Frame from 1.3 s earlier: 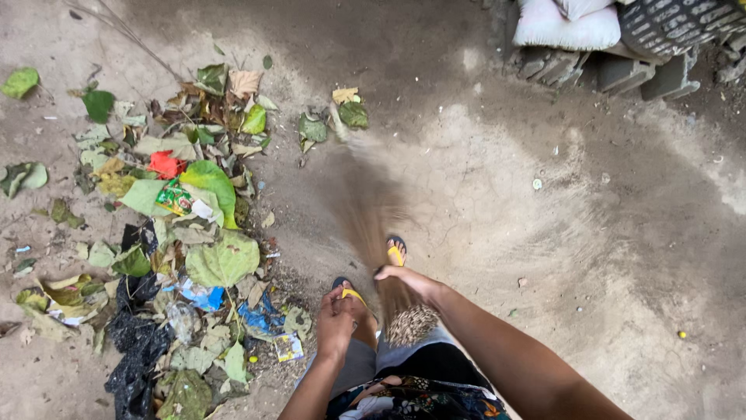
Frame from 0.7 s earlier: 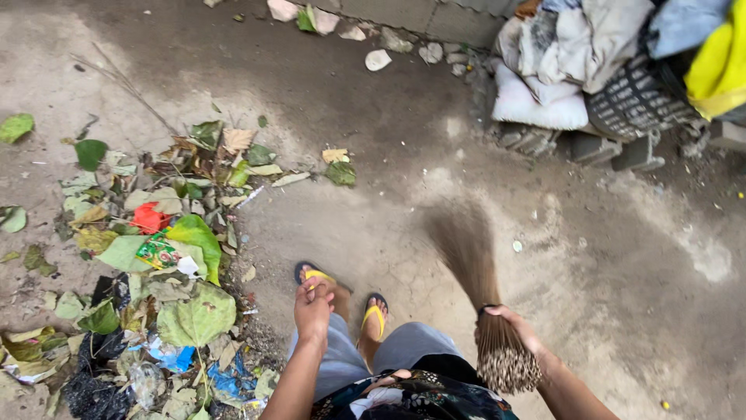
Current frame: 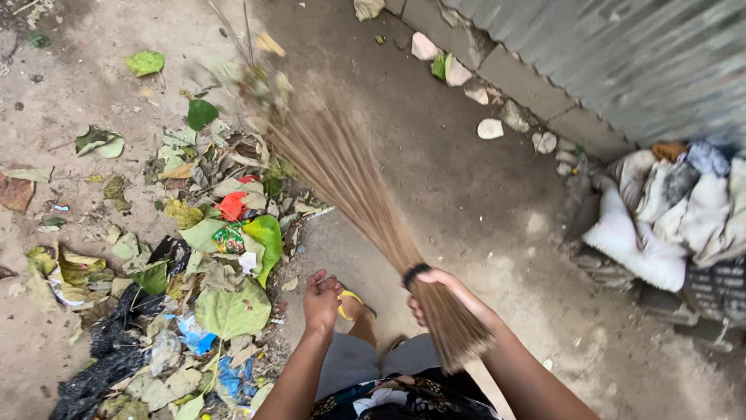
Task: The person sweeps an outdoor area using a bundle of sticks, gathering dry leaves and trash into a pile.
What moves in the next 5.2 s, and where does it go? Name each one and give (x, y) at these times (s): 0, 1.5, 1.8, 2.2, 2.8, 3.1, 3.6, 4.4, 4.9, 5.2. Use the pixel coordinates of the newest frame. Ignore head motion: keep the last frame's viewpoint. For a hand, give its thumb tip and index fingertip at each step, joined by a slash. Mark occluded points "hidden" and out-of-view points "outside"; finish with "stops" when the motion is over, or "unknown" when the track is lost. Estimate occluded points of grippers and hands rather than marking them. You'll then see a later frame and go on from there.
stick broom: (367, 222) (421, 278) (305, 199) (335, 172) (298, 86) (371, 149) (300, 42) (250, 312) (293, 308) (267, 260)
red plastic bag: (233, 204) (233, 204) (229, 201) (200, 43) (153, 14) stops
light blue wrapper: (195, 335) (195, 335) (195, 335) (195, 335) (195, 335) (195, 335) (195, 335) (195, 335) outside outside
green snack wrapper: (228, 238) (228, 238) hidden hidden hidden outside outside stops
large round pale green leaf: (233, 309) (233, 309) (233, 309) (233, 309) (233, 309) (233, 309) (233, 309) (144, 181) (39, 30) (49, 27)
large bright green leaf: (265, 243) (265, 243) (251, 196) (230, 126) outside (188, 6) stops
left hand: (333, 280)/(326, 272) (377, 331)/(372, 331) (425, 330)/(417, 334) (412, 305)/(403, 309) (395, 253)/(389, 260) (381, 237)/(375, 245) (387, 256)/(381, 263) (389, 389)/(385, 395) (357, 378)/(355, 383) (323, 354)/(321, 360)
right hand: (423, 278)/(408, 289) (441, 244)/(458, 239) (330, 190)/(330, 190) (374, 179)/(385, 190) (346, 131)/(358, 136) (382, 114)/(402, 130) (323, 80)/(333, 92) (262, 291)/(286, 293) (304, 293)/(331, 299) (266, 227)/(285, 231)

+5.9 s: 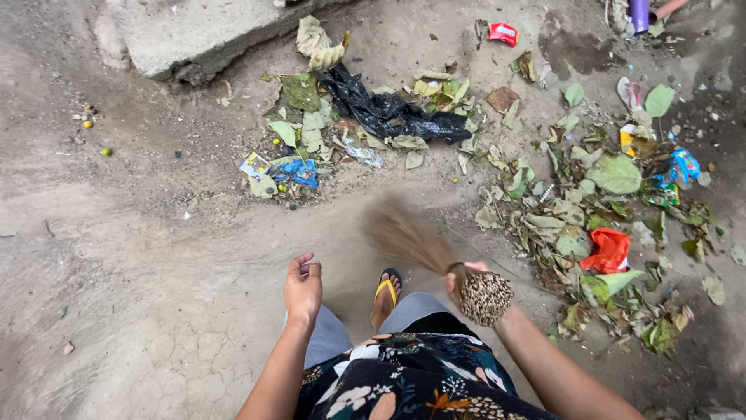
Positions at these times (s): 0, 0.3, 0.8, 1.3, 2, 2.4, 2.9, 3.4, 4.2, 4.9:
stick broom: (437, 257) (475, 249) (185, 225) (166, 219) (385, 141) (247, 162) (333, 173) (357, 175) (299, 193) (335, 129)
black plastic bag: (387, 112) (387, 112) (387, 112) (387, 112) (418, 55) (566, 74) stops
crumpled blue plastic: (295, 171) (295, 171) (295, 171) (295, 171) (295, 171) (295, 171) (409, 136) (477, 125) stops
yellow and blue sachet: (254, 166) (254, 166) (254, 166) (254, 166) (422, 118) (541, 177) stops
left hand: (316, 265)/(311, 257) (305, 267)/(302, 261) (189, 267)/(177, 261) (186, 267)/(180, 264) (192, 224)/(187, 220) (209, 220)/(204, 218) (223, 240)/(217, 237) (253, 206)/(247, 203) (253, 196)/(247, 194) (250, 175)/(245, 173)
right hand: (464, 266)/(453, 278) (436, 239)/(422, 248) (205, 220)/(205, 242) (147, 232)/(153, 251) (363, 142)/(358, 151) (253, 164)/(241, 186) (297, 185)/(283, 206) (378, 181)/(368, 202) (319, 193)/(317, 211) (330, 134)/(320, 158)

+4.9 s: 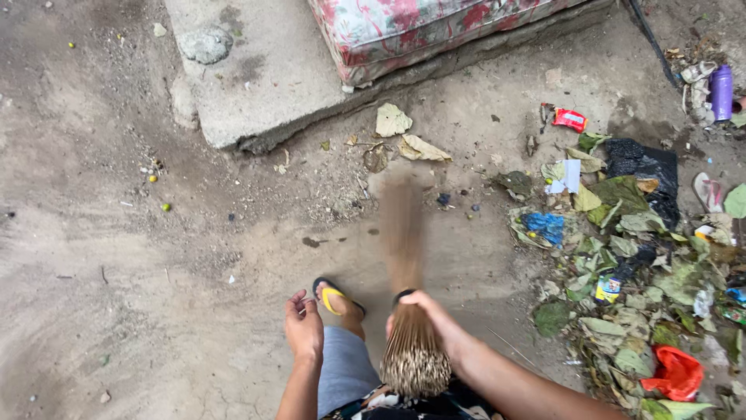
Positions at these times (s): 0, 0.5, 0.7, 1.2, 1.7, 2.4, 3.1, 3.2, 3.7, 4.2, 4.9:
stick broom: (408, 286) (381, 197) (369, 205) (356, 144) (383, 198) (489, 192) (345, 199) (319, 200) (152, 366) (204, 263) (123, 225)
left hand: (310, 300)/(303, 293) (253, 248)/(250, 244) (257, 241)/(254, 239) (262, 230)/(259, 227) (294, 223)/(290, 220) (331, 226)/(325, 220) (256, 270)/(252, 265) (218, 300)/(215, 295) (160, 380)/(162, 377) (152, 371)/(153, 368) (140, 323)/(144, 322)
right hand: (403, 296)/(389, 314) (378, 217)/(366, 232) (338, 216)/(327, 232) (372, 152)/(366, 162) (380, 204)/(368, 225) (476, 190)/(468, 202) (358, 202)/(352, 225) (333, 196)/(322, 210) (171, 368)/(188, 387) (211, 293)/(233, 299) (120, 241)/(144, 258)

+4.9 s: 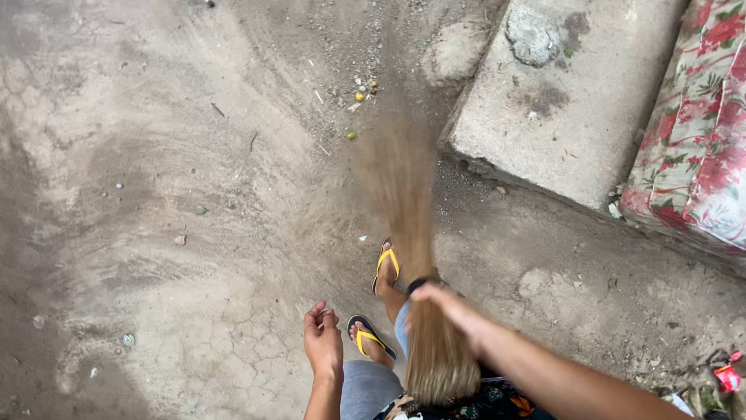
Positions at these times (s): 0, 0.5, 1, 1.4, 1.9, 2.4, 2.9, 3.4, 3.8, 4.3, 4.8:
stick broom: (417, 262) (427, 173) (316, 179) (384, 137) (382, 70) (281, 50) (438, 11) outside outside outside outside
left hand: (329, 314)/(325, 306) (324, 267)/(324, 262) (342, 189)/(310, 200) (369, 157)/(363, 140) (392, 80)/(378, 91) (306, 100)/(287, 104) (420, 24)/(407, 21) outside/(383, 10) outside outside outside
right hand: (417, 294)/(411, 309) (426, 196)/(414, 211) (331, 210)/(319, 219) (357, 201)/(347, 205) (376, 102)/(364, 117) (289, 110)/(284, 126) (409, 51)/(394, 64) (388, 2)/(370, 18) outside outside outside

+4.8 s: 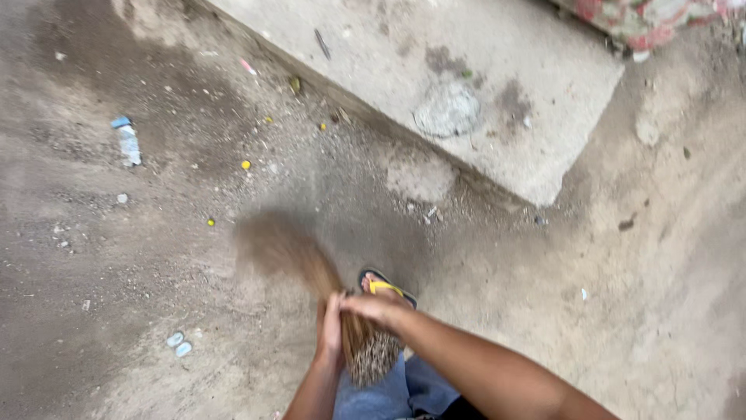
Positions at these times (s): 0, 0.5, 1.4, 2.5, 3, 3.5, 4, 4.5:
stick broom: (324, 286) (254, 364) (179, 341) (156, 281) (85, 340) outside (74, 237) (8, 234)
flat blue and silver packet: (126, 141) (126, 141) (126, 141) (126, 141) (126, 141) (126, 141) (49, 97) outside
left hand: (336, 295)/(343, 293) (267, 377)/(269, 367) (189, 336)/(205, 340) (146, 346)/(140, 316) (93, 345)/(113, 341) (10, 374)/(11, 363) (54, 272)/(66, 253) (2, 241)/(39, 249)
right hand: (343, 303)/(340, 310) (270, 385)/(275, 390) (185, 342)/(184, 348) (131, 353)/(179, 317) (102, 343)/(122, 331) outside/(16, 364) (57, 274)/(94, 254) (3, 256)/(17, 264)

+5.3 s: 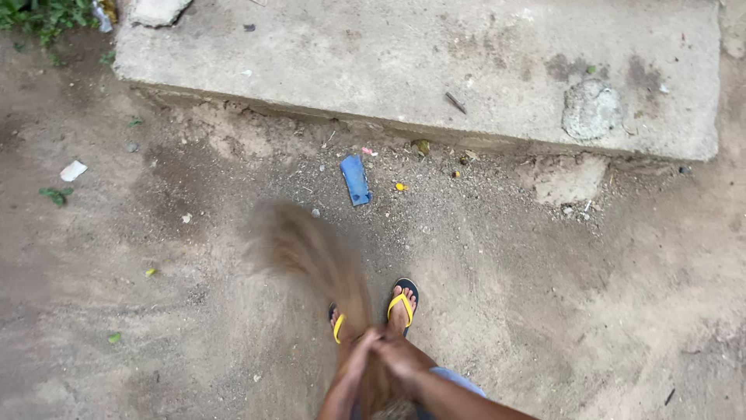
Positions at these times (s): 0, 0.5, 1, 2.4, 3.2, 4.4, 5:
stick broom: (340, 297) (352, 287) (441, 365) (472, 277) (665, 278) (557, 306) (521, 291)
left hand: (374, 332)/(373, 328) (386, 306)/(372, 298) (414, 367)/(391, 337) (369, 334)/(366, 320) (502, 257)/(494, 243) (579, 327)/(571, 342) (553, 298)/(539, 324)
right hand: (373, 343)/(367, 338) (381, 305)/(371, 310) (472, 397)/(470, 376) (456, 297)/(449, 298) (645, 291)/(624, 287) (546, 329)/(526, 324) (522, 305)/(501, 306)

